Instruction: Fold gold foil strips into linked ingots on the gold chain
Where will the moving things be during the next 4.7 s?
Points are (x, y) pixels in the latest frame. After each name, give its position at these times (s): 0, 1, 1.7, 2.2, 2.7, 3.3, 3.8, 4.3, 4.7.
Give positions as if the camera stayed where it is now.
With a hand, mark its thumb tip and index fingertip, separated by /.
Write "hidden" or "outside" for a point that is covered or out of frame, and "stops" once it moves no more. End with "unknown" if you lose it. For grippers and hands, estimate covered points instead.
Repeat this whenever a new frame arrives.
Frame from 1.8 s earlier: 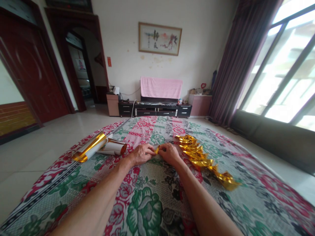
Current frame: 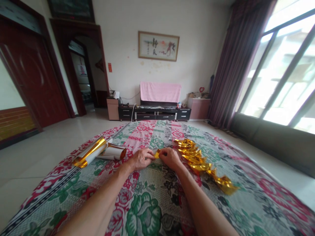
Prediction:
left hand: (150, 159)/(156, 160) (150, 154)/(151, 157) (149, 156)/(152, 158) (149, 153)/(151, 156) (149, 155)/(152, 157) (150, 153)/(151, 156) (149, 154)/(153, 155) (148, 152)/(153, 149) (149, 150)/(153, 148)
right hand: (162, 154)/(159, 155) (164, 155)/(157, 153) (161, 157)/(156, 157) (161, 158)/(155, 154) (158, 154)/(154, 154) (159, 157)/(154, 157) (158, 155)/(154, 156) (158, 153)/(153, 152) (158, 151)/(155, 150)

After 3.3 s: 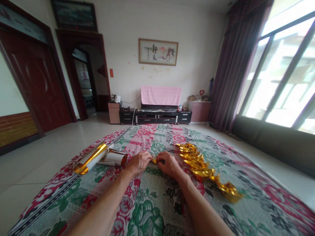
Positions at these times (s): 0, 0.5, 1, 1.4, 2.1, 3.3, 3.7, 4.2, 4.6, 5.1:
left hand: (151, 159)/(152, 161) (151, 160)/(155, 161) (150, 157)/(155, 154) stops
right hand: (160, 163)/(156, 162) (159, 161)/(155, 162) (160, 159)/(155, 158) (160, 156)/(156, 156) (159, 157)/(157, 158) (159, 155)/(155, 156) (160, 155)/(156, 154) stops

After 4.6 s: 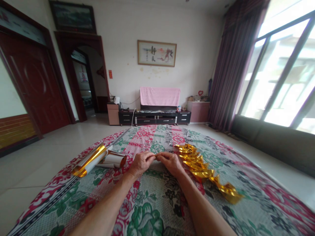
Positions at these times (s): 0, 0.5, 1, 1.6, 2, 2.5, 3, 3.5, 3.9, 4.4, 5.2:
right hand: (159, 157)/(155, 156) (159, 156)/(155, 154) (161, 154)/(157, 154) (159, 156)/(157, 154) (157, 158)/(157, 154) (157, 154)/(158, 151) (157, 154)/(156, 153) (157, 152)/(158, 153) (160, 151)/(160, 151) (158, 153)/(158, 152) (157, 155)/(155, 153)

